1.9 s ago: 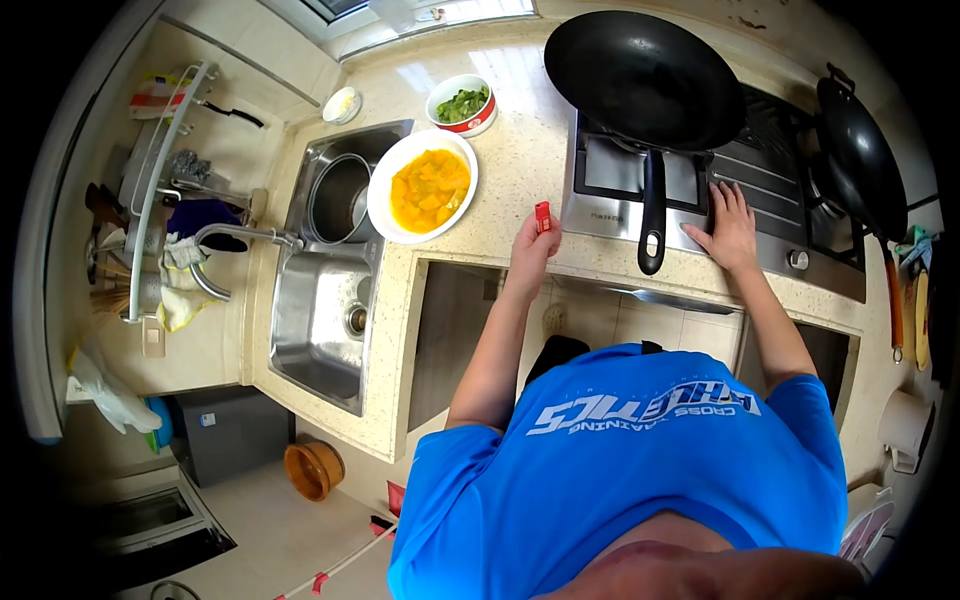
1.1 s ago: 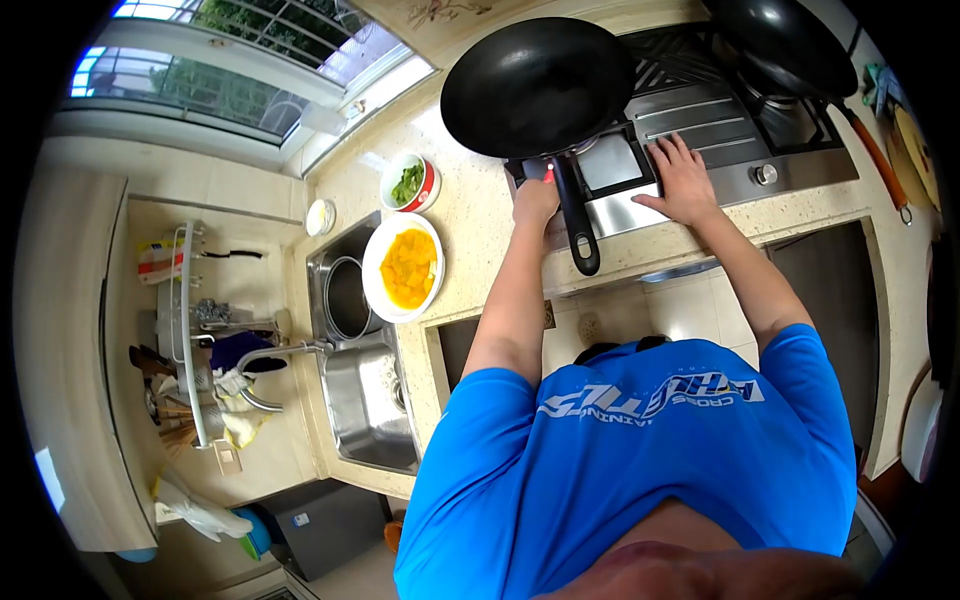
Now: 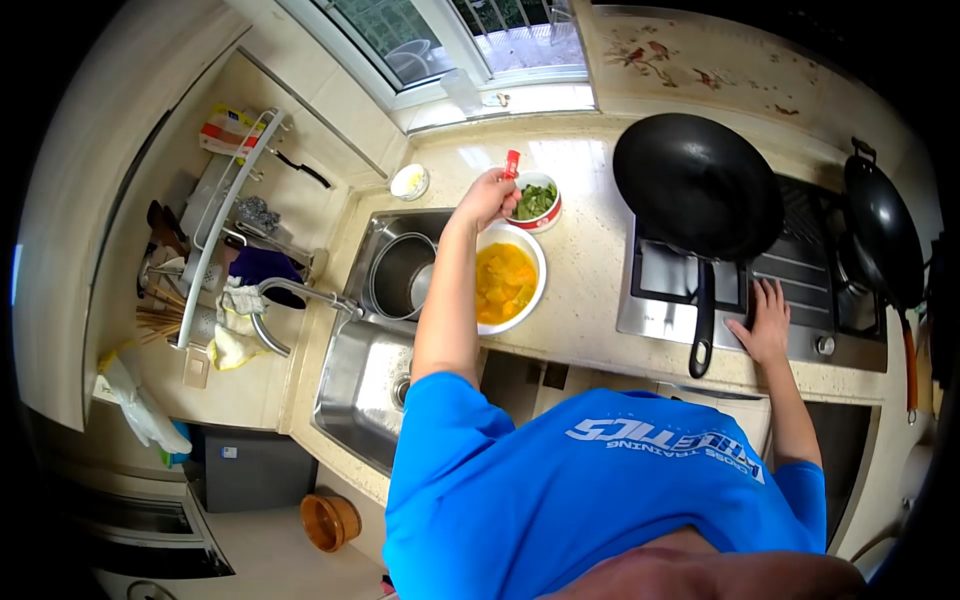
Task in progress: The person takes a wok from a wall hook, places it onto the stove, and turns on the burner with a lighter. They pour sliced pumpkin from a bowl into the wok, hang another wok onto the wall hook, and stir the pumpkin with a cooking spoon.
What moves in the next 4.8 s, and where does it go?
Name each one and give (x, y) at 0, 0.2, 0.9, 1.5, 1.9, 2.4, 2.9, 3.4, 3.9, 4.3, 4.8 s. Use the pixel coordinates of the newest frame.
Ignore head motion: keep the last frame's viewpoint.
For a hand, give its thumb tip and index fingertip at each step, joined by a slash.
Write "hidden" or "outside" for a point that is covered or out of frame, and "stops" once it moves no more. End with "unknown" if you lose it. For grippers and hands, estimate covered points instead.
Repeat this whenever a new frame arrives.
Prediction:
red lighter: (511, 163) (507, 140) (554, 105) (558, 130) (581, 149) (543, 100) (550, 107) stops
red and white bowl of chopped greens: (534, 202) (534, 202) (534, 202) (534, 202) (534, 202) (534, 202) (534, 202) (520, 182) (464, 170) stops
left hand: (515, 182)/(519, 179) (510, 142)/(513, 152) (555, 116)/(538, 105) (552, 125)/(549, 118) (568, 147)/(571, 139) (560, 105)/(557, 98) (508, 182)/(508, 185) (489, 179)/(494, 169) (449, 182)/(452, 181) (442, 165)/(431, 168) (673, 315)/(690, 320)

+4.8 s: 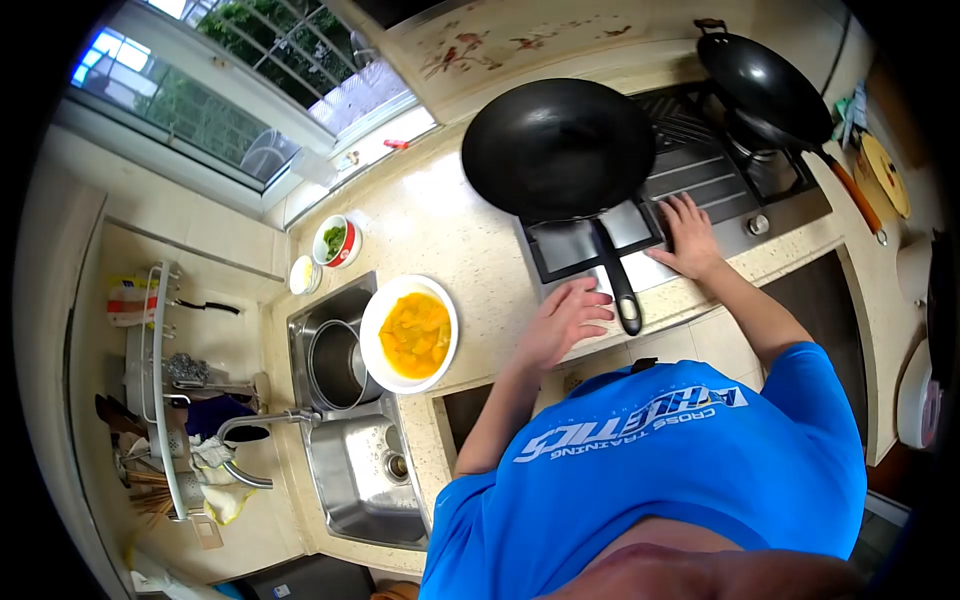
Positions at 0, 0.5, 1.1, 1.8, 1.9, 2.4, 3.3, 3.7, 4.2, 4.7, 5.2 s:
left hand: (580, 288)/(600, 282) (639, 248)/(651, 256) (634, 257)/(640, 266) (616, 257)/(631, 263) (612, 263)/(631, 265) (588, 375)/(603, 372) (609, 374)/(620, 373) (614, 373)/(623, 372) (622, 367)/(630, 367) (620, 381)/(629, 379) (557, 371)/(568, 368)
right hand: (654, 252)/(667, 202) (662, 249)/(676, 202) (666, 248)/(679, 202) (664, 248)/(678, 202) (663, 248)/(677, 201) (663, 248)/(674, 202) (658, 246)/(670, 201) (672, 239)/(683, 202) (670, 254)/(678, 218) (675, 262)/(678, 223) (687, 249)/(696, 241)

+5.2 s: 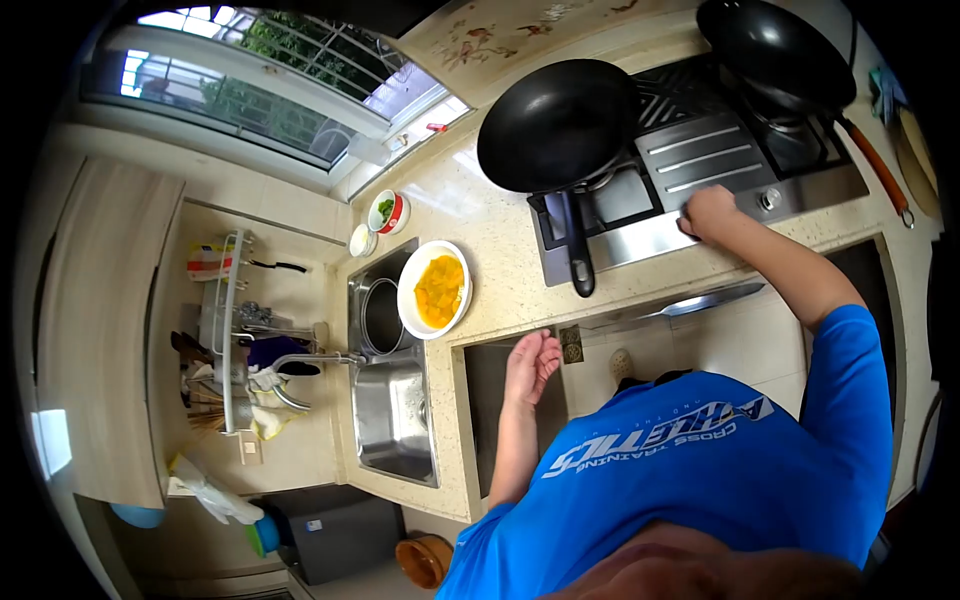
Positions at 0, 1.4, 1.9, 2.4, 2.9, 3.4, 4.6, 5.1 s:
red lighter: (437, 127) (432, 125) (458, 148) (480, 206) (511, 283) (524, 284) hidden (479, 243)
left hand: (533, 336)/(546, 334) (438, 131)/(433, 135) (466, 158)/(467, 156) (478, 223)/(483, 216) (524, 294)/(524, 276) (513, 277)/(530, 287) (556, 214)/(564, 228) (487, 250)/(493, 245)
right hand: (686, 226)/(701, 219) (699, 232)/(705, 229) (708, 231)/(714, 224) (709, 233)/(711, 228) (712, 234)/(707, 226) (709, 237)/(703, 228) (703, 248)/(700, 242) (696, 237)/(697, 233)

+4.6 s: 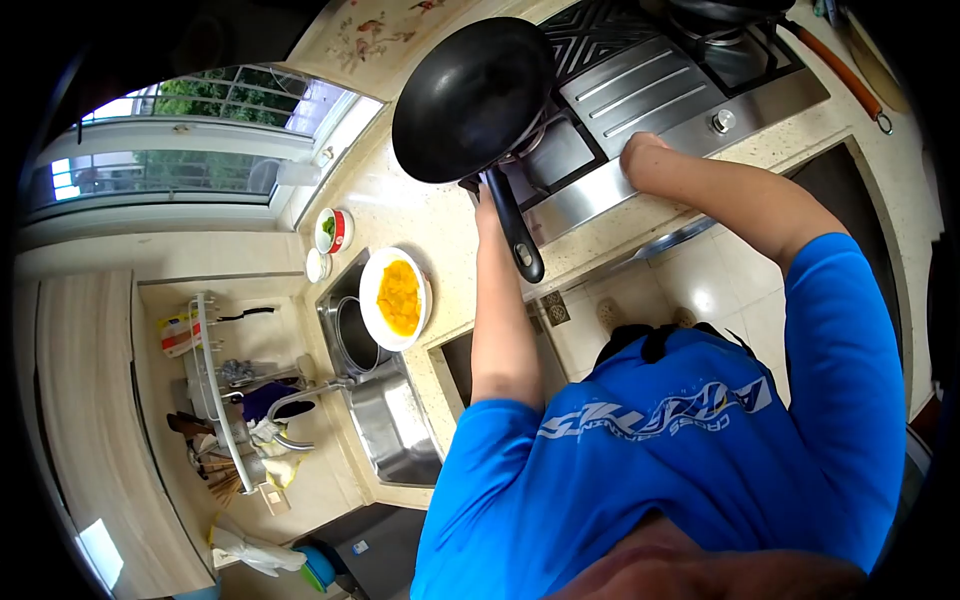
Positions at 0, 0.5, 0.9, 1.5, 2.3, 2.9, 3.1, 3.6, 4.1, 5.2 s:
red lighter: hidden (417, 245) (358, 183) (358, 125) (353, 133) stops
left hand: (492, 189)/(504, 201) (428, 250)/(433, 242) (365, 182)/(371, 181) (372, 126)/(366, 125) (436, 204)/(446, 196) (490, 203)/(501, 210) (497, 200)/(511, 206) (505, 202)/(525, 204) (516, 202)/(528, 207) (520, 277)/(543, 268)
right hand: (657, 184)/(652, 178) (646, 175)/(646, 170) (662, 169)/(661, 159) (652, 170)/(657, 160) (656, 168)/(657, 161) (657, 188)/(657, 180) (656, 189)/(656, 179) (659, 185)/(657, 176) stops

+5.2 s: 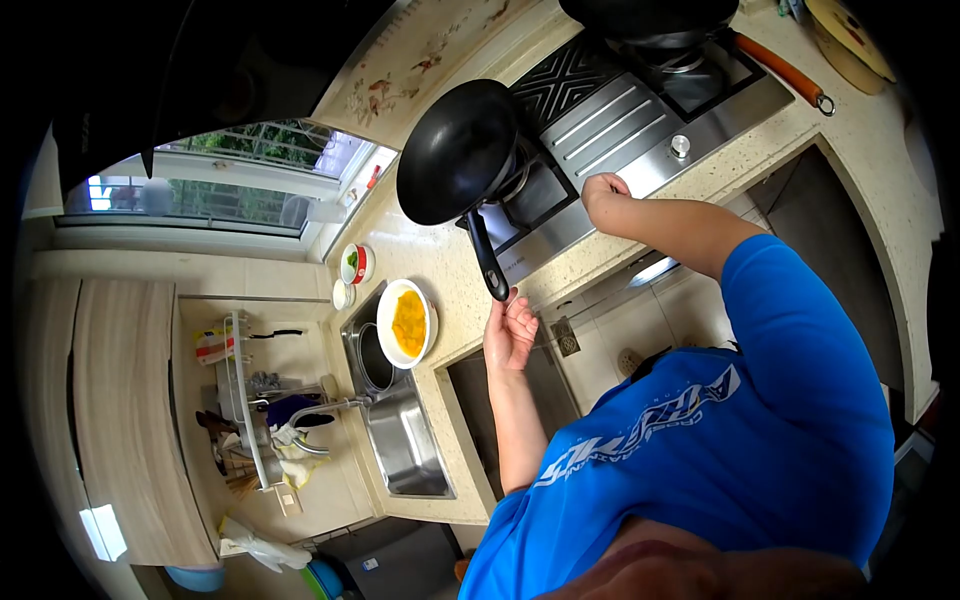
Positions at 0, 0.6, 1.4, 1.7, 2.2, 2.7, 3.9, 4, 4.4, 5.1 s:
left hand: (494, 299)/(514, 292) (499, 312)/(512, 306) (499, 310)/(511, 305) (498, 312)/(512, 307) (497, 320)/(510, 316) (498, 325)/(510, 321) (506, 325)/(519, 321) (505, 320)/(519, 315) (478, 330)/(490, 324) (358, 235)/(364, 231)
right hand: (627, 211)/(628, 203) (626, 210)/(626, 202) (628, 206)/(627, 202) (627, 208)/(627, 203) (624, 208)/(623, 201) (620, 204)/(616, 195) (582, 200)/(584, 163) (582, 200)/(585, 164) (570, 198)/(578, 160) (542, 195)/(551, 151)

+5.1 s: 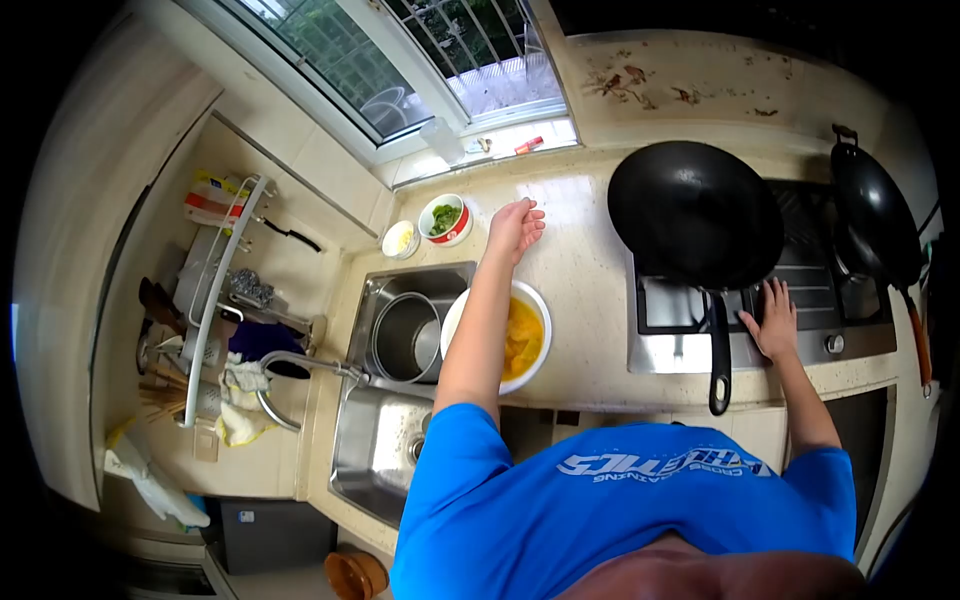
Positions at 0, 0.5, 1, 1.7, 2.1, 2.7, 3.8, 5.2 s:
red lighter: (528, 145) hidden hidden (542, 214) (589, 340) (634, 377) (683, 332) (515, 142)
left hand: (527, 203)/(536, 205) (532, 147)/(533, 138) (530, 146)/(529, 144) (551, 220)/(551, 219) (600, 346)/(600, 343) (644, 372)/(648, 393) (692, 337)/(674, 362) (527, 156)/(508, 140)
right hand: (745, 314)/(771, 283) (743, 314)/(767, 273) (766, 350)/(777, 333) (769, 344)/(783, 362) (778, 359)/(789, 352) (784, 357)/(787, 348) stops

